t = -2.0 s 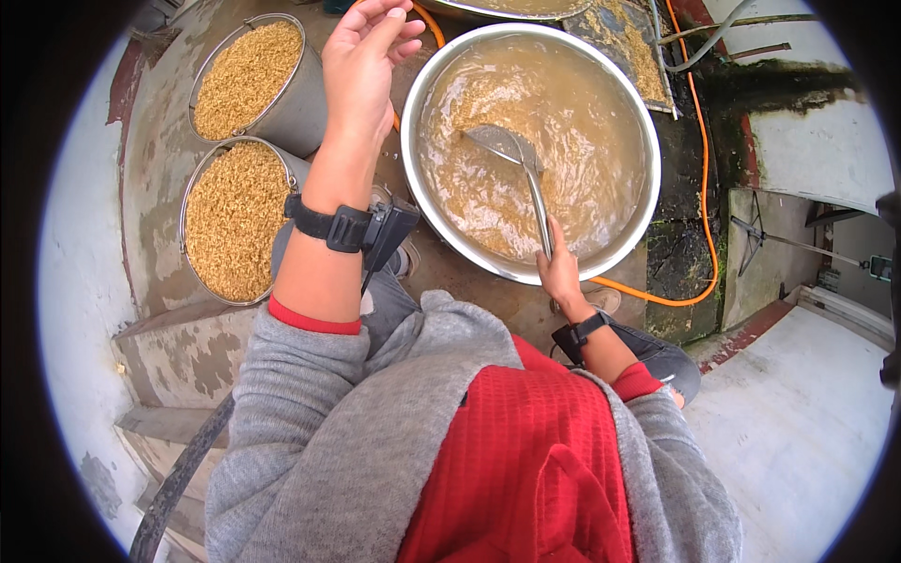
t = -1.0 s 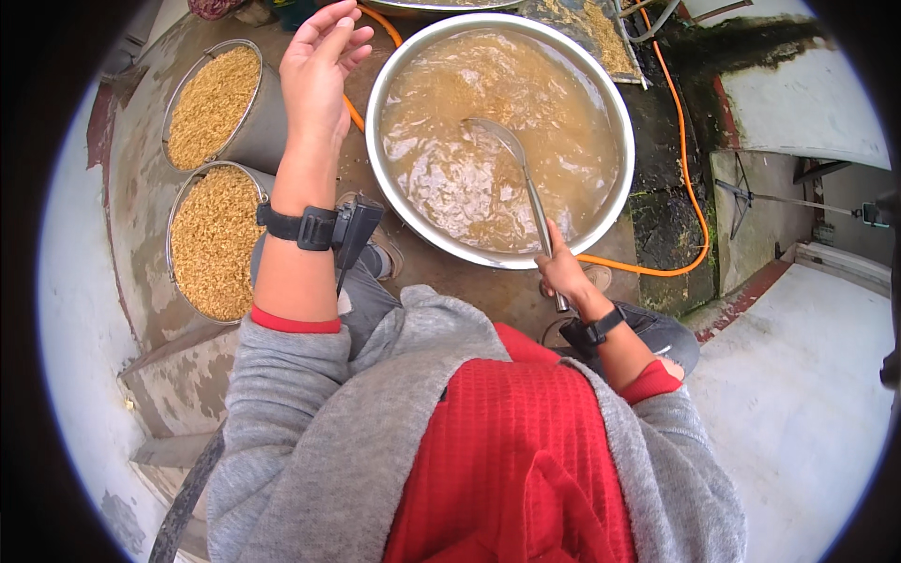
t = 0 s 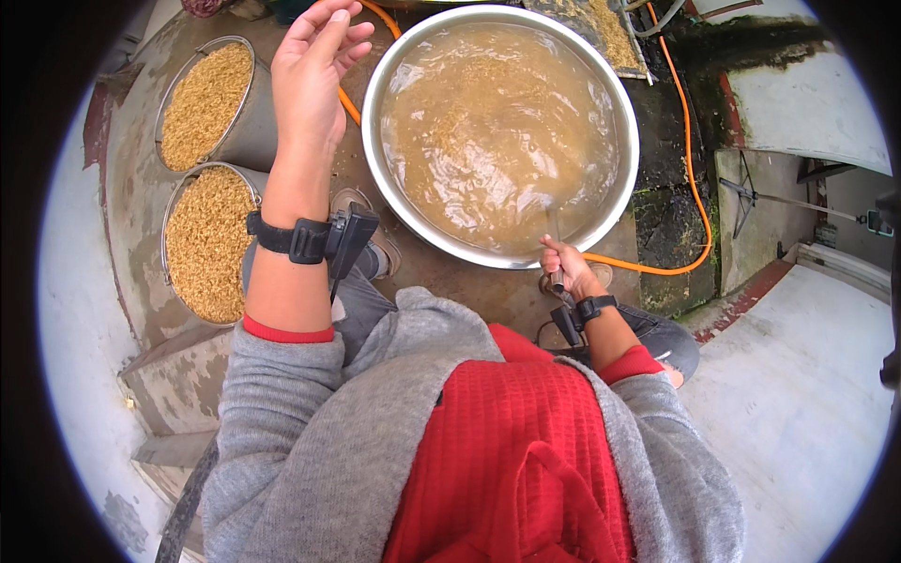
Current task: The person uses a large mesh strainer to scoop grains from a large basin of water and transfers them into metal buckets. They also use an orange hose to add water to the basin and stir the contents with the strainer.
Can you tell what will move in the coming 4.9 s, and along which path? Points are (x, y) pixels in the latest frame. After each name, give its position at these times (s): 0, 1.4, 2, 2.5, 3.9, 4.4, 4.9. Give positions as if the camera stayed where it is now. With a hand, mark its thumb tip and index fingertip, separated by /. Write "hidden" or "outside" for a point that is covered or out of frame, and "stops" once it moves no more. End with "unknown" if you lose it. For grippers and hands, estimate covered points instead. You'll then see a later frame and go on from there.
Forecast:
long-handled mesh strainer: (553, 225) (508, 129) (579, 73) (539, 126) (510, 79) (502, 120) (531, 154)
left hand: (337, 15)/(348, 0) (329, 20)/(329, 0) (327, 22)/(329, 2) (337, 18)/(336, 0) (325, 22)/(325, 4) (330, 21)/(329, 2) unknown
right hand: (548, 234)/(549, 243) (565, 241)/(566, 193) (609, 166)/(622, 128) (575, 232)/(585, 190) (538, 177)/(553, 142) (569, 225)/(564, 178) (584, 289)/(595, 240)

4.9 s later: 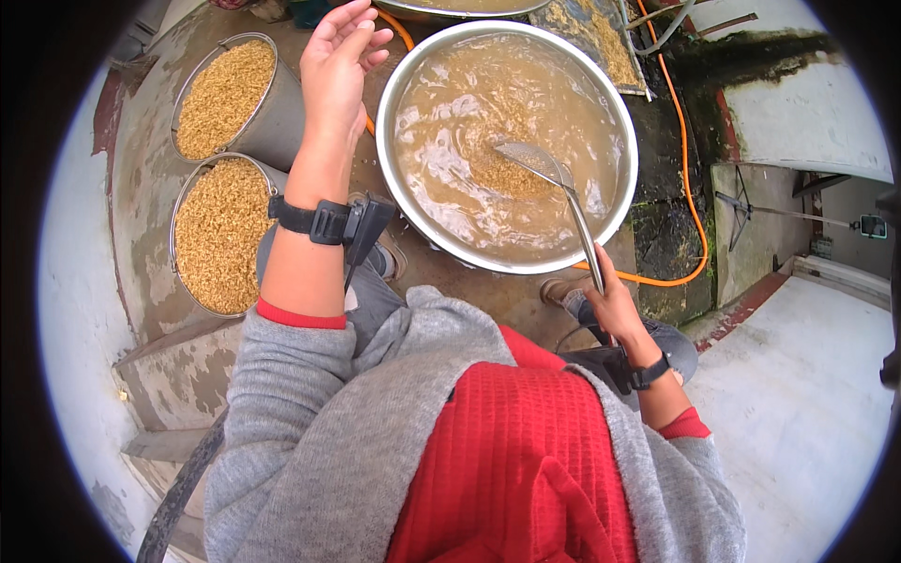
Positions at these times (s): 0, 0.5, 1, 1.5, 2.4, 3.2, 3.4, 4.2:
long-handled mesh strainer: (538, 162) (494, 135) (566, 118) (544, 135) (567, 137) (544, 115) (566, 82) (593, 112)
right hand: (586, 291)/(597, 245) (530, 253)/(544, 217) (568, 222)/(590, 198) (542, 240)/(569, 210) (572, 248)/(594, 223) (565, 221)/(567, 217) (589, 225)/(601, 210) (598, 242)/(585, 248)

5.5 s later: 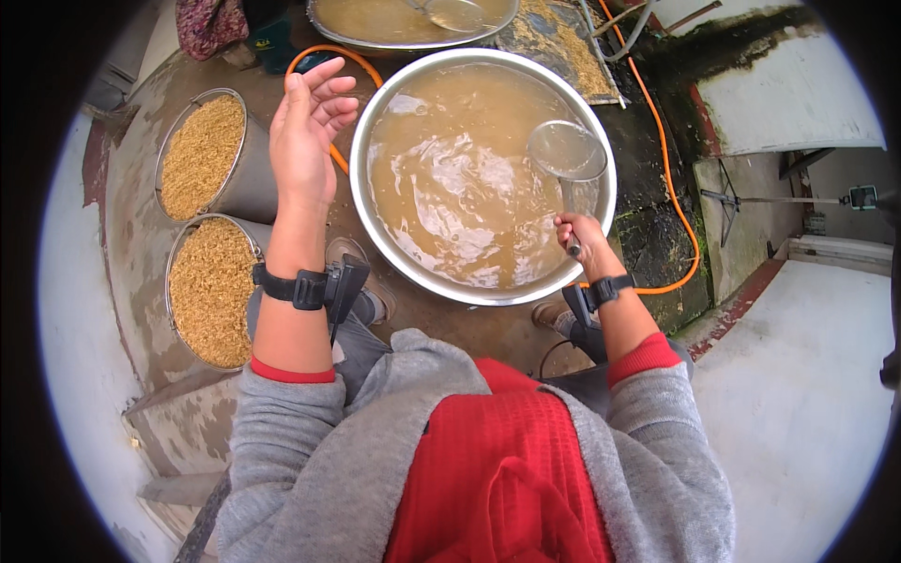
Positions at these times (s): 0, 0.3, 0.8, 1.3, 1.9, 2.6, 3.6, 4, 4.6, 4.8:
long-handled mesh strainer: (566, 151) (512, 90) (408, 170) (605, 138) (434, 156) (584, 155) (509, 255) (574, 195) (475, 89) (422, 120)
right hand: (559, 214)/(559, 219) (513, 177)/(516, 179) (494, 274)/(493, 265) (578, 232)/(589, 229) (481, 266)/(485, 251) (566, 262)/(576, 254) (577, 347)/(552, 349) (577, 262)/(578, 266) (493, 185)/(497, 182) (493, 230)/(492, 211)

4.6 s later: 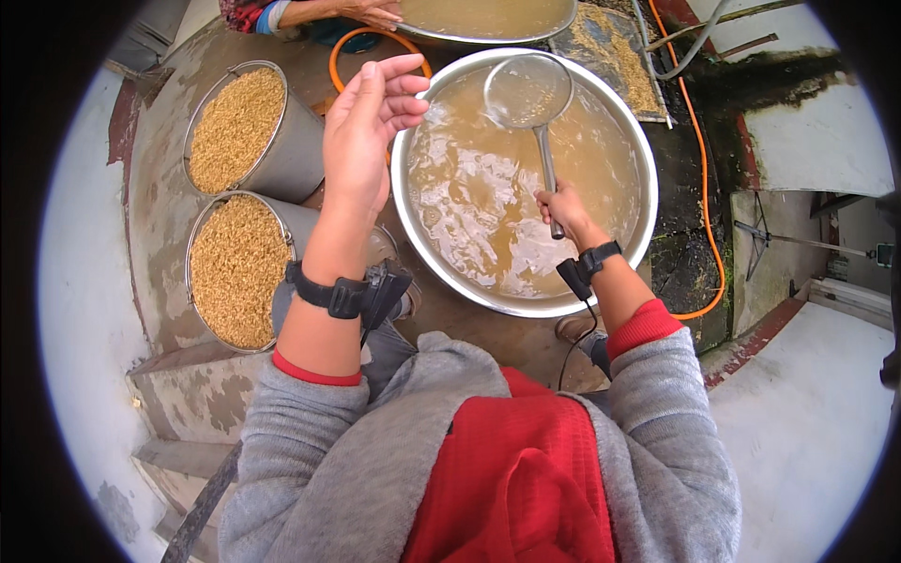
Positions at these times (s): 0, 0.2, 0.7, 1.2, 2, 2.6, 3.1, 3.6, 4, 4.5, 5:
long-handled mesh strainer: (529, 93) (472, 118) (532, 202) (602, 156) (553, 267) (608, 149) (481, 108) (546, 152) (635, 157) (623, 71) (651, 39)
left hand: (370, 66)/(416, 60) (373, 64)/(420, 59) (366, 63)/(409, 59) (366, 64)/(408, 57) (365, 60)/(406, 54) (358, 65)/(401, 60) (355, 64)/(401, 60) (352, 62)/(398, 55) (355, 63)/(398, 57) (369, 72)/(408, 68) (395, 92)/(428, 95)
right hand: (537, 195)/(541, 192) (532, 241)/(532, 221) (617, 331)/(611, 310) (593, 254)/(598, 250) (601, 368)/(578, 365) (594, 210)/(593, 215) (529, 230)/(531, 213) (585, 306)/(582, 289) (606, 242)/(611, 241) (625, 188)/(619, 180) (656, 107)/(668, 100)

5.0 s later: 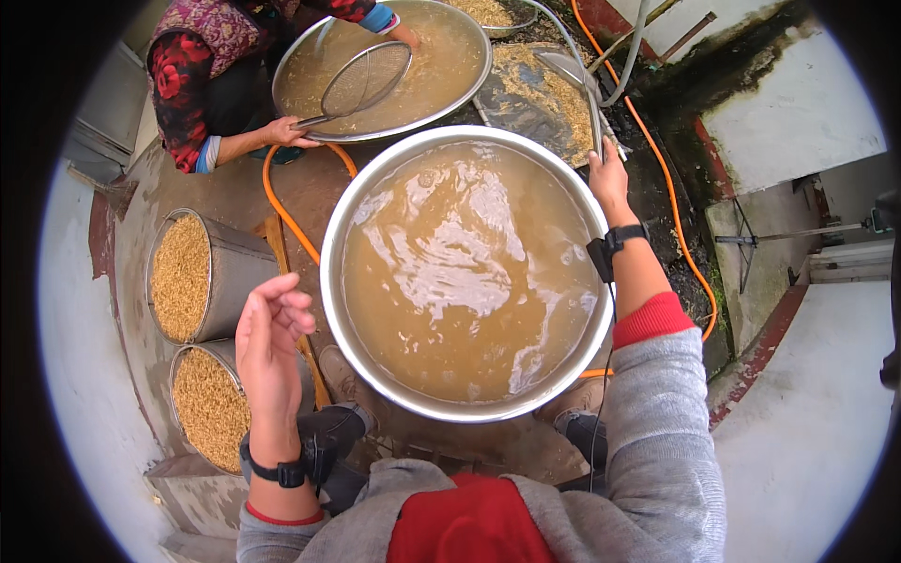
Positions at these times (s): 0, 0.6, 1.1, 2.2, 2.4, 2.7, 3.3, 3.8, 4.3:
long-handled mesh strainer: (570, 73) (641, 81) (720, 229) (666, 324) (678, 326) (684, 324) (716, 318) (739, 326) (742, 325)
large round metal basin: (469, 273) (469, 273) (469, 273) (470, 273) (474, 276) (482, 279) (499, 284) (507, 286) (509, 285)
left hand: (251, 296)/(289, 279) (267, 291)/(281, 269) (288, 306)/(319, 304) (338, 333)/(355, 337) (344, 337)/(363, 344) (362, 346)/(381, 357) (406, 364)/(419, 370) (425, 371)/(431, 371) (432, 373)/(436, 370)
right hand: (592, 156)/(606, 142) (637, 170)/(634, 176) (704, 350)/(689, 337) (561, 371)/(573, 372) (569, 369)/(579, 372) (572, 374)/(583, 371) (590, 370)/(605, 362) (612, 364)/(625, 367) (619, 360)/(633, 362)

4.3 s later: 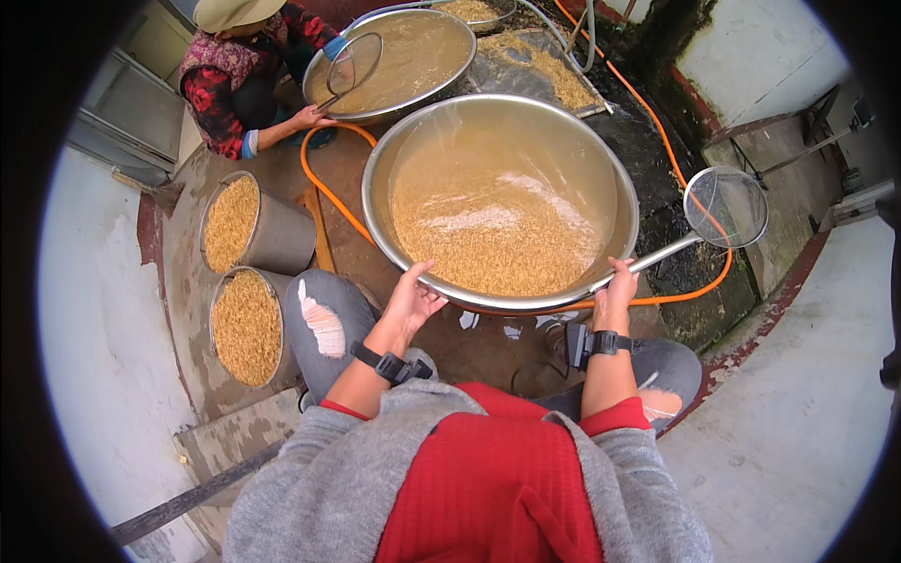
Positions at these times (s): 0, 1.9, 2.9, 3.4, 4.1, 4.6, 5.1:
long-handled mesh strainer: (725, 208) (713, 173) (672, 228) (677, 237) (692, 229) (697, 118) (655, 122)
orange hose: (327, 193) (327, 193) (327, 193) (327, 193) (327, 193) (327, 193) (359, 233)
left hand: (429, 260)/(436, 268) (430, 238)/(439, 243) (421, 275)/(424, 281) (431, 285)/(433, 295) (428, 280)/(418, 288) (329, 167)/(327, 168) (375, 230)/(372, 233)
right hand: (610, 259)/(625, 262) (631, 237)/(641, 236) (588, 273)/(595, 271) (588, 280)/(598, 281) (601, 273)/(611, 274) (656, 238)/(664, 231) (637, 236)/(642, 226)

